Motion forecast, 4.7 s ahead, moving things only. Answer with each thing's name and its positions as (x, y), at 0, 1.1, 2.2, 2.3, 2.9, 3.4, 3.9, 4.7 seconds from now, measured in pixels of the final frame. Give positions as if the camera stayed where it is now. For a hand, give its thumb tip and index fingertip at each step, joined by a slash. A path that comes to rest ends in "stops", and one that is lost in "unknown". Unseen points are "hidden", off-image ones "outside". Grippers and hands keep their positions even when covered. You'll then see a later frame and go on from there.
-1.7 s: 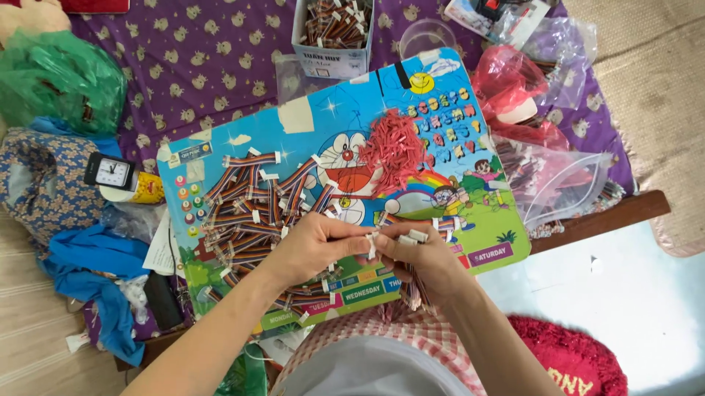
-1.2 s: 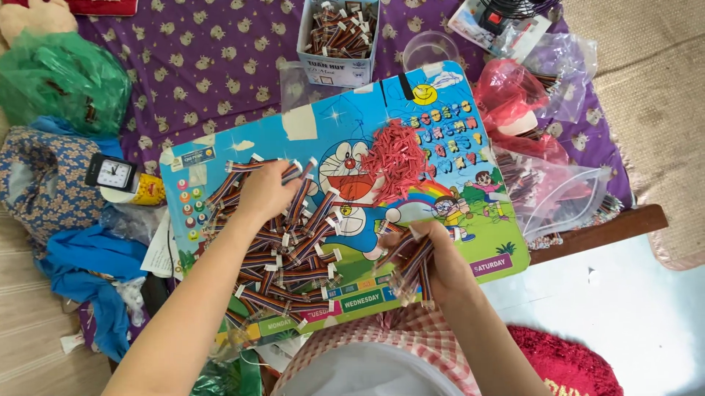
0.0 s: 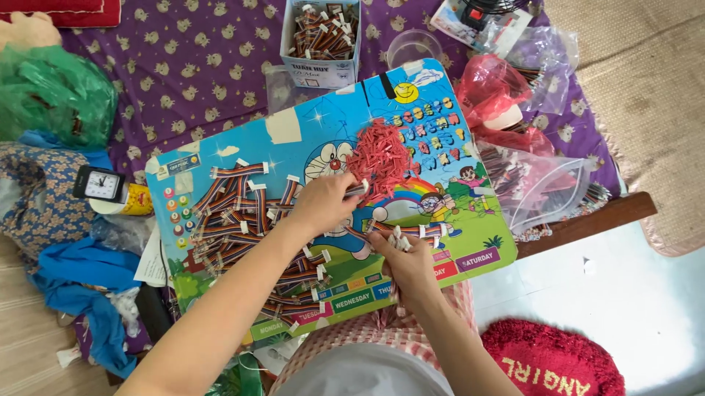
bundle of striped ribbon cables: (399, 259) (397, 276) (393, 283) (394, 283) (396, 265) (401, 261) (396, 261) (396, 274)
striped ribbon cable with white connector: (352, 191) (339, 257) (345, 272) (344, 271) hidden hidden hidden hidden
striped ribbon cable with white connector: (287, 198) (287, 198) (287, 198) (287, 198) (283, 201) (311, 213) (349, 230) (352, 250)
left hand: (358, 199)/(355, 192) (352, 259)/(359, 248) (351, 274)/(363, 260) (350, 270)/(362, 259) (300, 206)/(290, 208) (363, 202)/(361, 196) (359, 236)/(366, 229) (367, 257)/(367, 258)
right hand: (372, 237)/(375, 236) (363, 262)/(364, 251) (354, 270)/(354, 270) (352, 267)/(351, 268) (381, 224)/(379, 235) (369, 245)/(372, 241) (360, 242)/(367, 232) (357, 258)/(366, 249)

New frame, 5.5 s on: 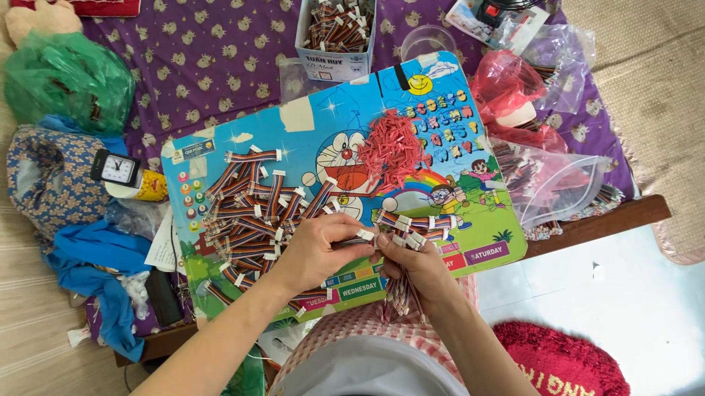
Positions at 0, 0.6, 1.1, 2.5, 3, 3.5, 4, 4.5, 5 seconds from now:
bundle of striped ribbon cables: (402, 267) (405, 251) (403, 250) (407, 242) (409, 247) (400, 259) (405, 252) (420, 260) (430, 251)
striped ribbon cable with white connector: (319, 199) (319, 199) (307, 193) (370, 222) (360, 229) (355, 234) (360, 240) hidden hidden
left hand: (374, 247)/(375, 240) (359, 243)/(369, 232) (334, 208)/(326, 203) (363, 227)/(369, 221) (369, 237)/(381, 222) (363, 241)/(383, 218) (359, 240)/(371, 229) (402, 228)/(400, 223) (419, 255)/(415, 208)
right hand: (378, 237)/(378, 244) (368, 242)/(372, 244) (389, 231)/(391, 241) (383, 228)/(383, 220) (379, 228)/(381, 218) (379, 236)/(381, 240) (369, 240)/(377, 250) (410, 226)/(414, 242) (436, 256)/(468, 254)

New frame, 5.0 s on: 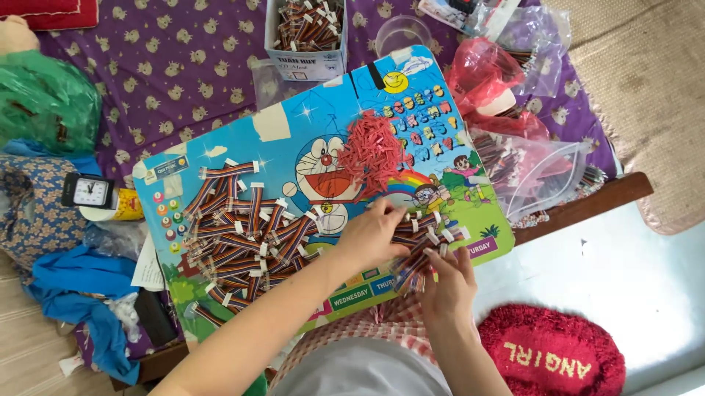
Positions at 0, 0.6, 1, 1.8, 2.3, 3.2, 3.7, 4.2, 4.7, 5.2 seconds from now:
bundle of striped ribbon cables: (423, 251) (443, 225) (430, 220) stops
striped ribbon cable with white connector: hidden (299, 230) (300, 223) (346, 172) (330, 169) (333, 227) (326, 217) (330, 248) (325, 256) (341, 247)
left hand: (412, 255)/(405, 207) (440, 211)/(433, 186) (305, 233)/(296, 229) (353, 185)/(346, 183) (337, 184)/(328, 183) (349, 233)/(353, 226) (350, 242)/(342, 228) (350, 256)/(357, 247) (341, 258)/(349, 245) (328, 253)/(346, 239)
right hand: (430, 255)/(461, 248) (481, 247)/(499, 230) (448, 239)/(456, 223) (378, 240)/(377, 234) (358, 226)/(354, 221) (368, 225)/(360, 225) (362, 236)/(359, 229) (360, 256)/(359, 254) (354, 256)/(350, 253) (359, 252)/(349, 249)

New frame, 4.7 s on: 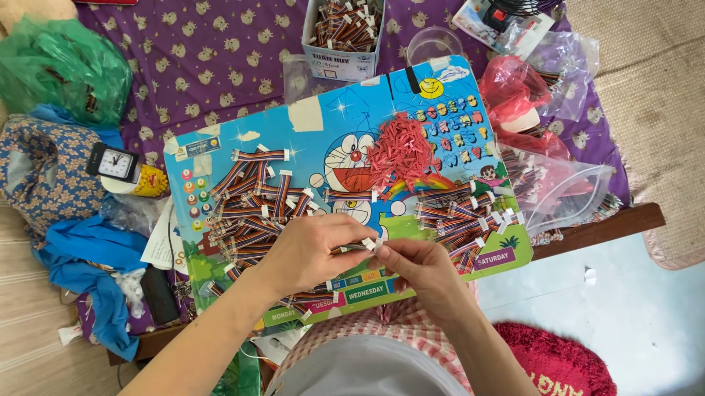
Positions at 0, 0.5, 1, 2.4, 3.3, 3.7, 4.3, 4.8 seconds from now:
striped ribbon cable with white connector: (352, 246) (372, 238) (373, 255) hidden hidden hidden hidden hidden
striped ribbon cable with white connector: (350, 196) (350, 196) (350, 196) (378, 200) (366, 236) (363, 239) stops
left hand: (368, 250)/(377, 238) (360, 242)/(376, 232) (369, 257)/(377, 244) (381, 211)/(381, 208) (382, 243)/(382, 234) (382, 252)/(380, 233) (384, 254)/(373, 232) (381, 258)/(372, 238)
right hand: (378, 250)/(373, 248) (385, 246)/(374, 243) (378, 257)/(368, 258) (401, 229)/(395, 219) (392, 239)/(396, 224) (386, 243)/(384, 236) (382, 245)/(372, 247) (380, 247)/(372, 249)

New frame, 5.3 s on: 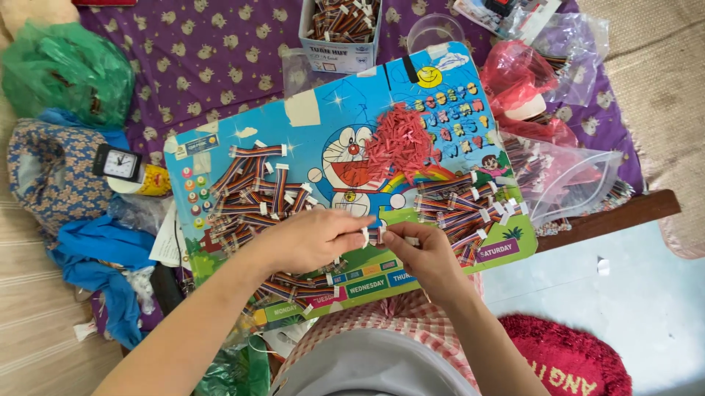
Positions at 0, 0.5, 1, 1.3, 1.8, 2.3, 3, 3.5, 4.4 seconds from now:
small bunch of striped ribbon cables: (416, 264) (420, 257) (424, 251) (405, 268) (410, 264) (418, 259) (422, 264) (412, 267) (409, 260)
striped ribbon cable with white connector: (301, 199) (301, 199) (293, 200) (323, 211) (347, 219) (374, 228) (379, 230) (371, 240) hidden
striped ribbon cable with white connector: (258, 151) (258, 151) (258, 151) (258, 151) (258, 151) (258, 151) (258, 151) (258, 151) (327, 192)
left hand: (366, 230)/(372, 222) (367, 252)/(380, 233) (309, 222)/(301, 212) (326, 219)/(327, 217) (363, 192)/(366, 186) (370, 239)/(381, 232) (372, 230)/(375, 211) (373, 245)/(388, 225) (340, 201)/(333, 207)
right hand: (383, 235)/(379, 238) (373, 242)/(364, 240) (429, 209)/(431, 229) (377, 217)/(373, 220) (382, 224)/(381, 218) (392, 223)/(394, 219) (392, 228)/(398, 220) (381, 236)/(389, 229) (405, 221)/(402, 218)

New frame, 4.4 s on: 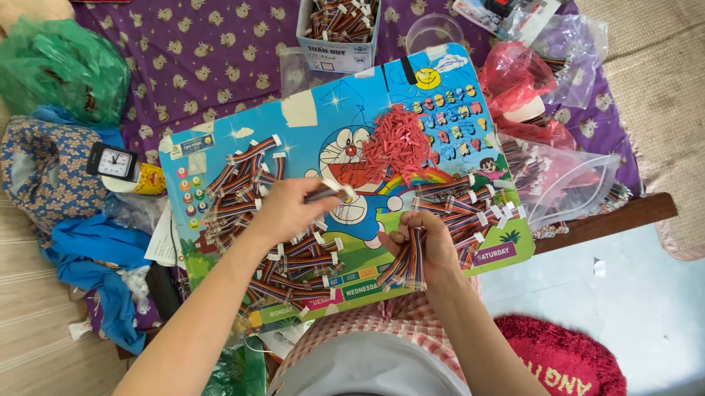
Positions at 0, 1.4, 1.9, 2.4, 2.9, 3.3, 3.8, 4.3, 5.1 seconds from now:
small bunch of striped ribbon cables: (410, 262) (402, 271) (404, 276) (405, 276) (405, 267) (403, 261) (413, 264) (403, 263) (413, 278)
striped ribbon cable with white connector: (327, 192) (367, 216) (367, 223) (368, 230) hidden hidden hidden hidden hidden
striped ribbon cable with white connector: (279, 168) (279, 168) (279, 168) (279, 168) (302, 178) (319, 179) (342, 190) (368, 201) (361, 226)
left hand: (341, 202)/(334, 207) (386, 223)/(379, 210) (390, 239)/(383, 213) (372, 233)/(389, 215) (332, 191)/(322, 183) (331, 196)/(329, 193) (376, 185)/(372, 181) (377, 215)/(381, 206) (383, 241)/(381, 218)
right hand: (406, 222)/(403, 219) (388, 215)/(382, 224) (390, 221)/(382, 229) (383, 230)/(374, 233) (401, 229)/(397, 236) (389, 212)/(385, 207) (391, 224)/(394, 221) (385, 217)/(387, 215) (384, 230)/(380, 234)

